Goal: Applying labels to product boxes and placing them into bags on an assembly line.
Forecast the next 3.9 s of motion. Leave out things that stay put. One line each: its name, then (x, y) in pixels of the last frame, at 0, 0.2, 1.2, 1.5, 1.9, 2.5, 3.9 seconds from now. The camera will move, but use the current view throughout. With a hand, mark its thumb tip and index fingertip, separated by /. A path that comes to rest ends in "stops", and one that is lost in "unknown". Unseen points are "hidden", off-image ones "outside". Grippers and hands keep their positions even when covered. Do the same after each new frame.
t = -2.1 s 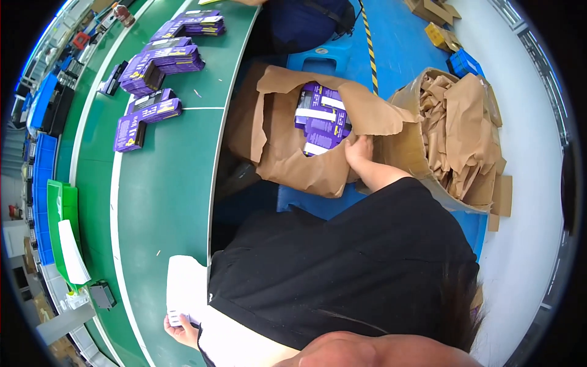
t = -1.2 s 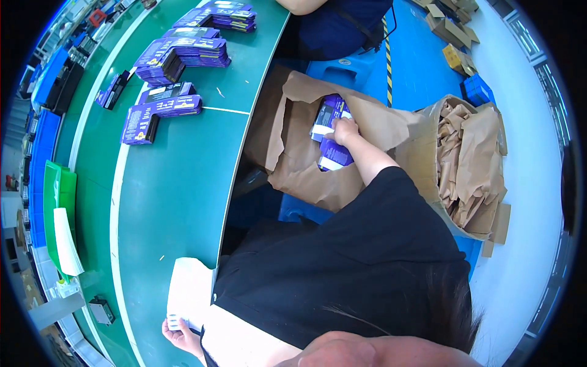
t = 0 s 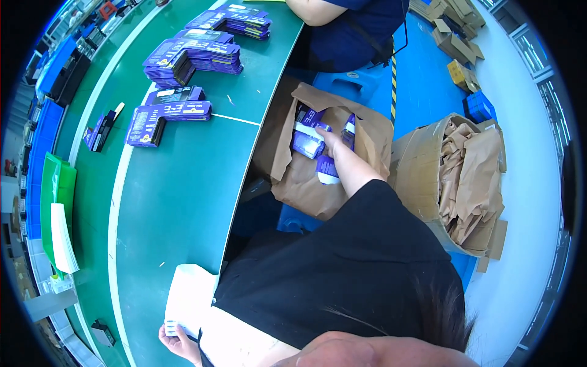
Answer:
stack of flat purple boxes: (310, 133) (310, 131) (343, 188) (279, 316) (111, 330) (115, 343) (112, 330)
white paper band: (309, 131) (309, 127) (344, 176) (327, 271) (128, 290) (128, 312) (128, 266)
white label sheet: (189, 299) (191, 298) (195, 312) (199, 314) (196, 319) stops
left hand: (174, 326)/(162, 324) (176, 324)/(164, 322) (174, 361)/(160, 357) outside/(163, 365) outside (128, 334)/(119, 331) (120, 320)/(107, 312)
right hand: (326, 126)/(336, 126) (326, 127)/(333, 129) (361, 181)/(352, 171) (337, 292)/(294, 249) (120, 311)/(112, 281) (125, 324)/(110, 315) (101, 265)/(98, 262)

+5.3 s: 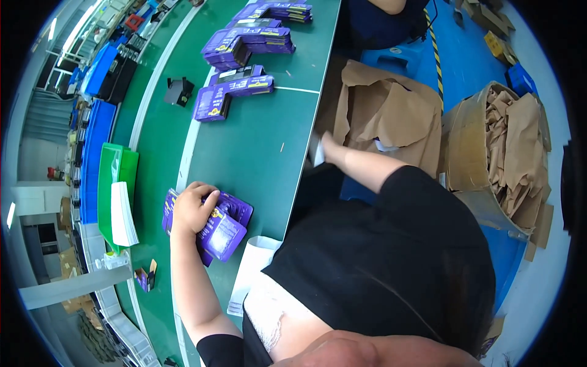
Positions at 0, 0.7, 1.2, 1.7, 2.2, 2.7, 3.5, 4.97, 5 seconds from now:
stack of flat purple boxes: (216, 223) (216, 222) (215, 232) (209, 235) (205, 230) (211, 220) (195, 223) (208, 228) (208, 228)
white label sheet: (251, 272) (251, 272) (251, 272) (251, 272) (251, 272) (251, 272) (251, 272) (269, 270) (270, 268)
left hand: (216, 196)/(214, 195) (191, 210)/(192, 205) (180, 229)/(185, 225) (139, 246)/(146, 237) (170, 268)/(173, 262) (176, 263)/(181, 256) (194, 278)/(164, 257) (162, 306)/(161, 286) (171, 315)/(171, 295)
right hand: (312, 126)/(307, 123) (300, 215)/(298, 217) (219, 270)/(206, 275) (204, 270)/(192, 274) (202, 262)/(186, 262) (202, 251)/(194, 227) (204, 258)/(161, 231) (262, 294)/(236, 288) (264, 292)/(238, 289)

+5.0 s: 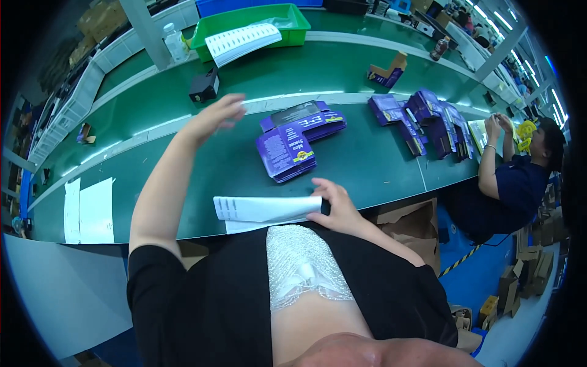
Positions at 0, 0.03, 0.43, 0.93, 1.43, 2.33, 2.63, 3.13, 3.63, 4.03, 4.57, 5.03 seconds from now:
white label sheet: (268, 210) (269, 210) (294, 202) (326, 201) (316, 208) (327, 214) stops
small white barcode label: hidden hidden hidden hidden hidden (308, 157) (299, 144) (278, 96) (275, 96) (276, 95) (279, 96) (283, 95)
left hand: (247, 101)/(250, 98) (238, 115)/(243, 111) (245, 251)/(250, 212) (288, 240)/(290, 244) (294, 203)/(291, 217) (292, 161)/(293, 169) (291, 152)/(291, 152) (275, 119)/(265, 97) (275, 119)/(263, 96) (276, 116)/(270, 97) (280, 115)/(276, 99) (282, 111)/(282, 97)
right hand: (312, 212)/(313, 184) (314, 213)/(313, 186) (334, 224)/(329, 203) (387, 227)/(384, 208) (317, 204)/(309, 191) (312, 163)/(316, 119) (309, 138)/(314, 98) (281, 93)/(286, 73) (277, 95)/(282, 77) (278, 96)/(280, 77) (289, 94)/(287, 76) (294, 94)/(291, 78)

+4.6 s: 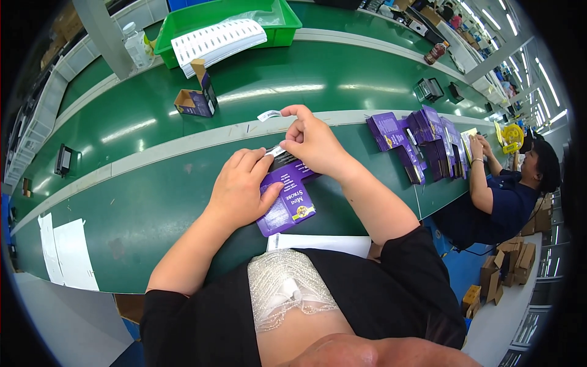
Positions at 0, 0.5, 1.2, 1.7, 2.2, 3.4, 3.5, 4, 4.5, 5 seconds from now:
flat purple box: (286, 183) (286, 183) (286, 183) (286, 183) (286, 183) (286, 183) (285, 181) (286, 181) (286, 196) (284, 204)
small white barcode label: (274, 151) (280, 149) (285, 143) (280, 147) (280, 147) (291, 147) (286, 147) (287, 146) (288, 163) (287, 165)
small white barcode label: (269, 115) (274, 117) (284, 107) (274, 111) (274, 117) (285, 112) (278, 116) (278, 109) (311, 145) (297, 125)
left hand: (277, 183)/(272, 159) (280, 177)/(280, 154) (278, 178)/(270, 160) (278, 175)/(272, 149) (278, 175)/(277, 151) (281, 168)/(280, 151) (273, 171)/(272, 155) (271, 164)/(269, 150) (270, 176)/(276, 170) (261, 177)/(272, 178)
right hand: (287, 146)/(284, 116) (294, 144)/(289, 118) (293, 138)/(292, 110) (289, 142)/(287, 112) (294, 143)/(289, 116) (306, 146)/(298, 113) (310, 158)/(296, 117) (319, 171)/(294, 118) (327, 198)/(313, 146) (327, 208)/(313, 146)

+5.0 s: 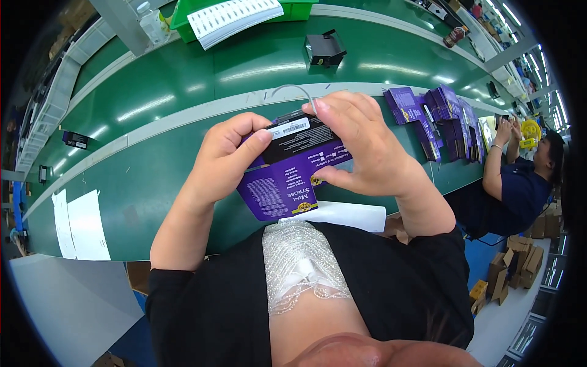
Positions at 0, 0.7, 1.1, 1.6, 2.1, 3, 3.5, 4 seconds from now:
flat purple box: (286, 165) (200, 164) stops
small white barcode label: (289, 128) (214, 141) (190, 147) stops
small white barcode label: (293, 88) (306, 119) (289, 133) (289, 119) stops
left hand: (262, 136)/(272, 138) (201, 132)/(201, 124) (283, 134)/(285, 126) (279, 142)/(270, 125) unknown
right hand: (325, 169)/(304, 106) (307, 120)/(311, 101) (298, 124)/(301, 108) (286, 113)/(293, 114) (284, 113)/(290, 116) (287, 111)/(293, 112) (302, 113)/(302, 103) (309, 110)/(306, 99)

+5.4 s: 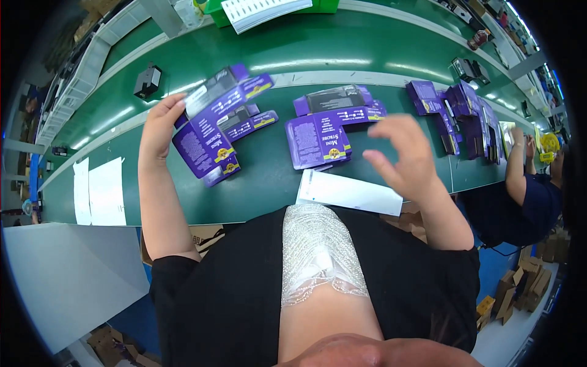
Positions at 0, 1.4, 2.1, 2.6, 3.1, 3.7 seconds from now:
flat purple box: (209, 119) (220, 133) stops
small white barcode label: (195, 95) (209, 118) stops
small white barcode label: hidden (332, 126) (321, 82) (317, 84) (316, 82) (321, 83)
left hand: (186, 104)/(192, 95) (316, 131)/(320, 126) (311, 105)/(305, 89) (311, 105)/(306, 87) (314, 104)/(313, 82) (318, 101)/(322, 83)
right hand: (365, 156)/(372, 135) (341, 136)/(349, 118) (321, 81)/(329, 70) (317, 82)/(325, 74) (329, 80)/(332, 70) (333, 83)/(334, 72)

